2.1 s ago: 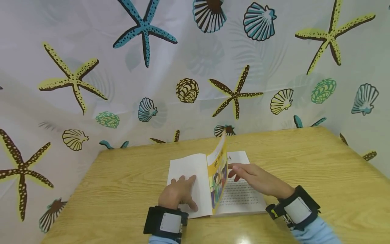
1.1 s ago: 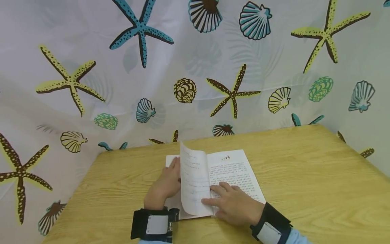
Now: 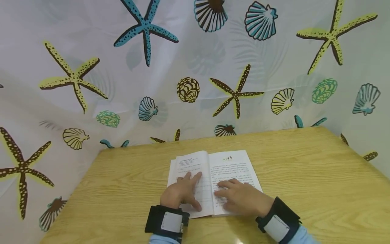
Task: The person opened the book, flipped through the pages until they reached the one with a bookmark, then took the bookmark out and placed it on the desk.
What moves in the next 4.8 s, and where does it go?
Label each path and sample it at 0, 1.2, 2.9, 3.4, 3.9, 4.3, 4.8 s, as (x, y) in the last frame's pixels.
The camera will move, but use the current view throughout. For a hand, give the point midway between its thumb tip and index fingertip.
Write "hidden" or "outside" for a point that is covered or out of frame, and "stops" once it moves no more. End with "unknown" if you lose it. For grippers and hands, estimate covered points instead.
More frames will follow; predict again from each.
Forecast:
right hand: (219, 197) (252, 178) (225, 178) (214, 200) stops

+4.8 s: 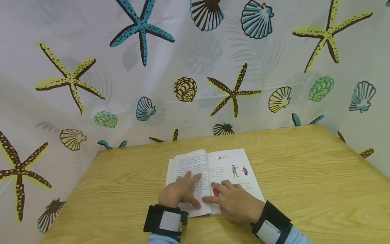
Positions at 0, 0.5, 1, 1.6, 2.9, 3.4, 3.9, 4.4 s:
right hand: (212, 200) (235, 184) (244, 180) (249, 176) (249, 173) (225, 176) (213, 197) (213, 197)

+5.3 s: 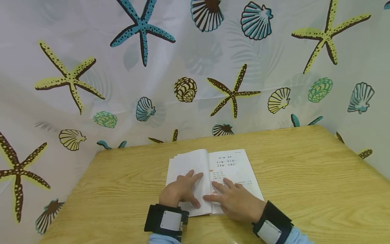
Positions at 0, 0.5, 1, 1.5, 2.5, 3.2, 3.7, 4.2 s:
left hand: (202, 187) (202, 187) (201, 187) (201, 188) (201, 188) (201, 187) (187, 183) (192, 168)
right hand: (213, 198) (231, 186) (242, 182) (243, 182) (245, 172) (230, 166) (209, 204) (210, 205)

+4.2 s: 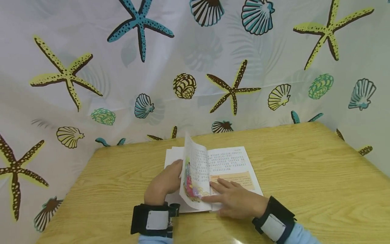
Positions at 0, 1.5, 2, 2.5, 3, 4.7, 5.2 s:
left hand: (192, 166) (201, 184) (201, 185) (201, 184) (201, 184) (201, 185) (193, 178)
right hand: (210, 203) (226, 188) (246, 179) (248, 173) (250, 173) (222, 183) (214, 192)

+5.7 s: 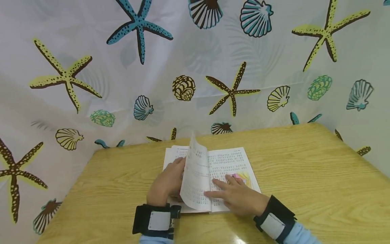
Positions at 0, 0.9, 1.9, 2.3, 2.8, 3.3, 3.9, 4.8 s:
left hand: (195, 165) (198, 186) unknown
right hand: (214, 193) (213, 196) (242, 179) (243, 178) (249, 173) (249, 173) (243, 167) (219, 173)

